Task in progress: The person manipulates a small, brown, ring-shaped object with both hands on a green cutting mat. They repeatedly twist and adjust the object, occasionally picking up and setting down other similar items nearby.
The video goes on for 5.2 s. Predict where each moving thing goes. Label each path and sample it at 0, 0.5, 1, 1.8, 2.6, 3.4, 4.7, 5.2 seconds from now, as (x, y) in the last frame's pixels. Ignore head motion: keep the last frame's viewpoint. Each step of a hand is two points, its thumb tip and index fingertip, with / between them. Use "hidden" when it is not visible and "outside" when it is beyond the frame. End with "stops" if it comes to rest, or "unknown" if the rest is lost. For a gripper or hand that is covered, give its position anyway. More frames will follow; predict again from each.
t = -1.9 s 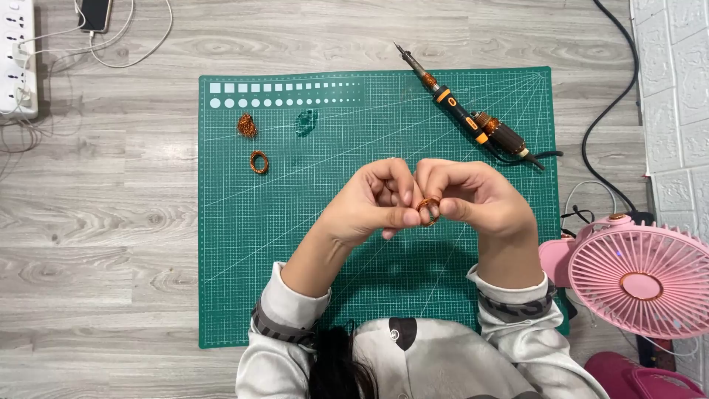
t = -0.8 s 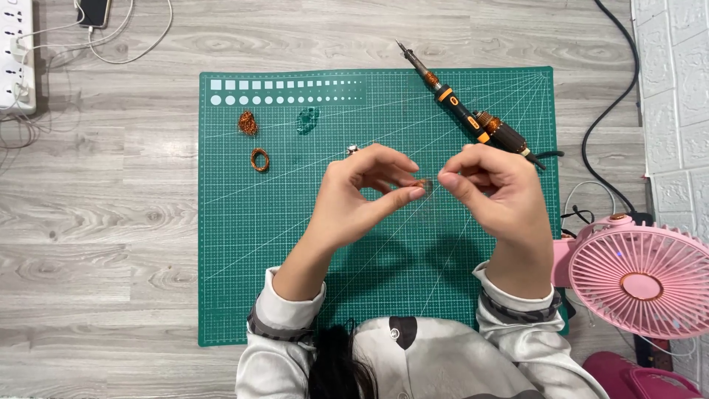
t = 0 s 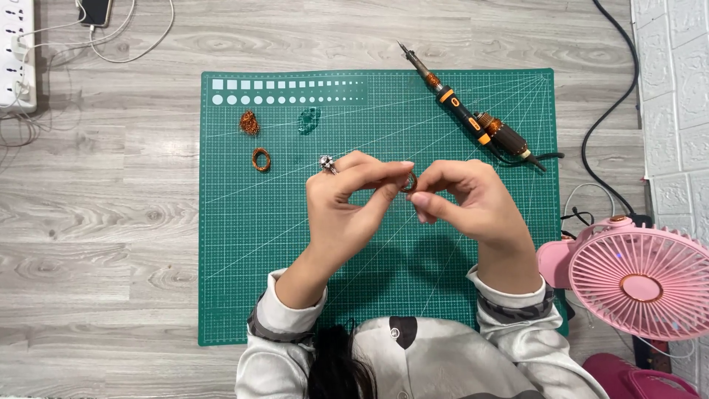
thin copper wire coil: (408, 182) (407, 180) (420, 207) (441, 231) (424, 203) (427, 185) (428, 198) (404, 168)
left hand: (398, 176)/(408, 165) (402, 175)/(405, 160) (415, 210)/(418, 202) (435, 237)/(434, 235) (405, 193)/(418, 198) (417, 182)/(425, 168) (419, 204)/(421, 194) (401, 163)/(398, 164)
right hand: (416, 195)/(413, 203) (406, 195)/(405, 191) (431, 216)/(431, 223) (457, 246)/(453, 250) (441, 207)/(427, 205) (429, 195)/(428, 197) (430, 199)/(424, 208) (441, 180)/(435, 180)

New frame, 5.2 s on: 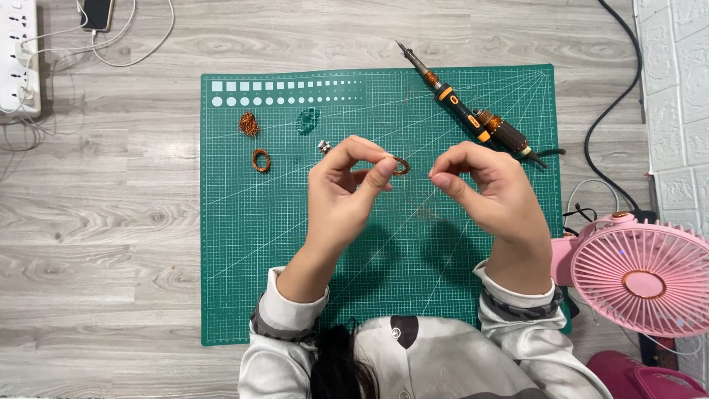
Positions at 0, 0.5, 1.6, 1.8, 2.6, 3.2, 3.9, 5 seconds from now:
thin copper wire coil: (398, 166) (387, 185) (368, 214) (375, 206) (386, 210) (390, 212) stops
left hand: (394, 161)/(391, 162) (390, 184)/(383, 182) (368, 205)/(367, 208) (375, 202)/(373, 203) (379, 204)/(383, 209) (384, 211)/(387, 213) (381, 209)/(387, 218) (302, 155)/(280, 149)
right hand: (435, 178)/(429, 177) (443, 169)/(437, 173) (429, 178)/(461, 204) (433, 177)/(423, 165) (393, 216)/(388, 215) (399, 213)/(394, 217) (397, 213)/(395, 218) (400, 211)/(397, 206)

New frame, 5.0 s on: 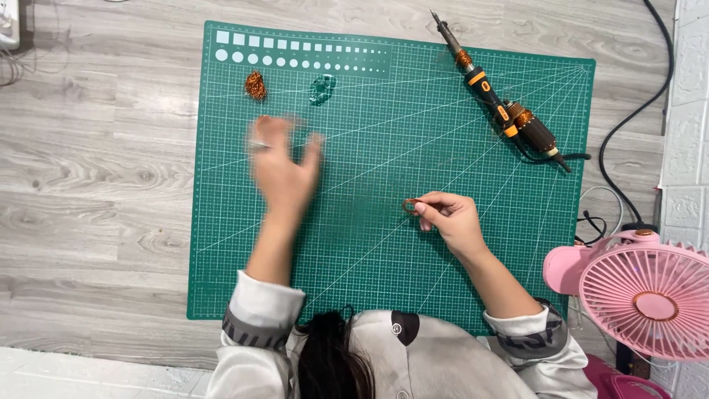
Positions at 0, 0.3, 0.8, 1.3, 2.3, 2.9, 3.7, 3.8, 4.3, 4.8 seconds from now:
thin copper wire coil: (412, 206) (410, 204) (412, 203) (411, 205) (409, 205) (409, 207) (412, 257) (413, 260) (412, 254) (411, 249)
thick copper wire coil: (274, 124) (277, 122) (332, 160) (334, 166) (272, 128) stops
left hand: (319, 134)/(295, 125) (287, 127)/(277, 115) (332, 169)/(338, 145) (342, 180)/(340, 149) (280, 134)/(264, 117) (403, 210)/(403, 204) (402, 252)/(405, 262) (402, 255)/(404, 265) (404, 251)/(402, 260) (406, 246)/(404, 257)
right hand: (417, 206)/(415, 201) (417, 204)/(416, 199) (418, 203)/(417, 199) (417, 204)/(416, 201) (416, 206)/(413, 202) (413, 209)/(412, 205) (424, 261)/(422, 264) (421, 262)/(420, 266) (421, 255)/(419, 260) (411, 248)/(425, 254)

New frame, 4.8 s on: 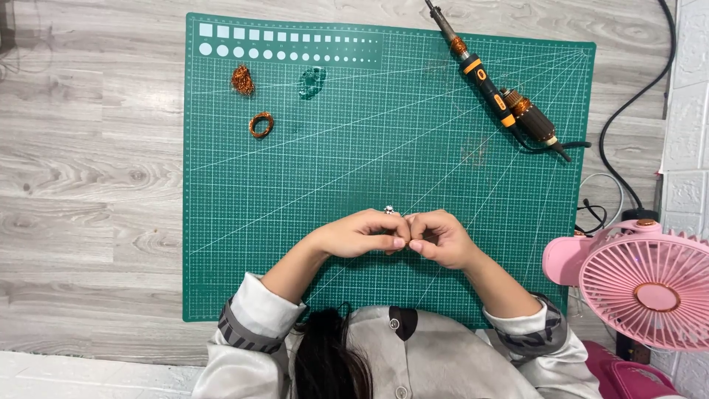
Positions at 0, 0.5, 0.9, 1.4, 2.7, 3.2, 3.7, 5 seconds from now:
thin copper wire coil: (408, 245) (409, 245) (405, 219) (405, 213) (403, 246) (406, 247) (408, 248) (406, 212)
left hand: (403, 243)/(401, 254) (403, 242)/(399, 254) (399, 221)/(399, 233) (401, 215)/(400, 225) (396, 240)/(391, 250) (396, 239)/(395, 251) (400, 242)/(393, 254) (400, 215)/(396, 227)
right hand: (408, 244)/(422, 249) (416, 243)/(420, 251) (408, 226)/(410, 215) (409, 210)/(408, 206) (405, 241)/(404, 238) (412, 263)/(413, 252) (409, 263)/(415, 252) (411, 211)/(410, 205)

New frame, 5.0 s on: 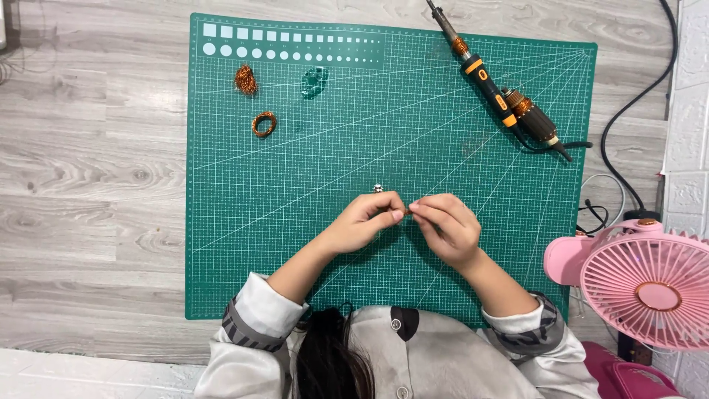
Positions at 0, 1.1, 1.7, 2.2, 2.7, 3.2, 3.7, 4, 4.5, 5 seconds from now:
thin copper wire coil: (408, 212) (413, 226) (414, 223) (415, 219) (412, 213) stops
left hand: (401, 215)/(397, 227) (410, 226)/(402, 231) (409, 225)/(404, 227) (411, 224)/(407, 224) (414, 214)/(411, 213) (412, 212)/(411, 210) (411, 201)/(405, 207) (411, 207)/(406, 208) (411, 214)/(410, 214) (414, 217)/(412, 210)
right hand: (413, 211)/(412, 205) (413, 218)/(416, 220) (418, 217)/(419, 216) (419, 215)/(419, 217) (419, 214)/(419, 216) (418, 214)/(417, 219) (419, 207)/(417, 210) stops

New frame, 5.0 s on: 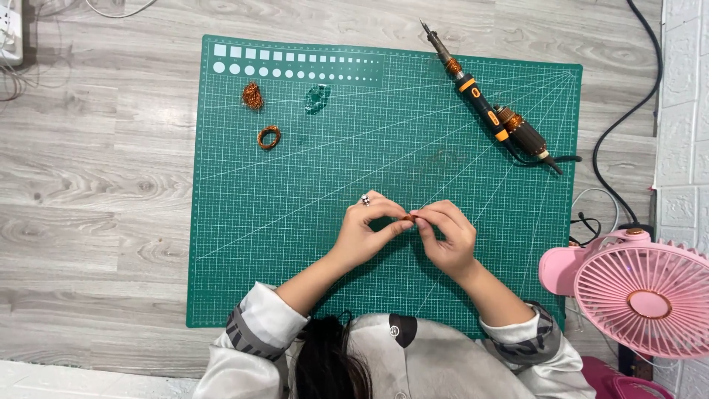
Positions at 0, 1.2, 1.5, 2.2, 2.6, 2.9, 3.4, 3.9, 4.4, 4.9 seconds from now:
left hand: (411, 224)/(408, 218) (401, 213)/(402, 214) (398, 211)/(397, 211) (403, 216)/(402, 215) stops

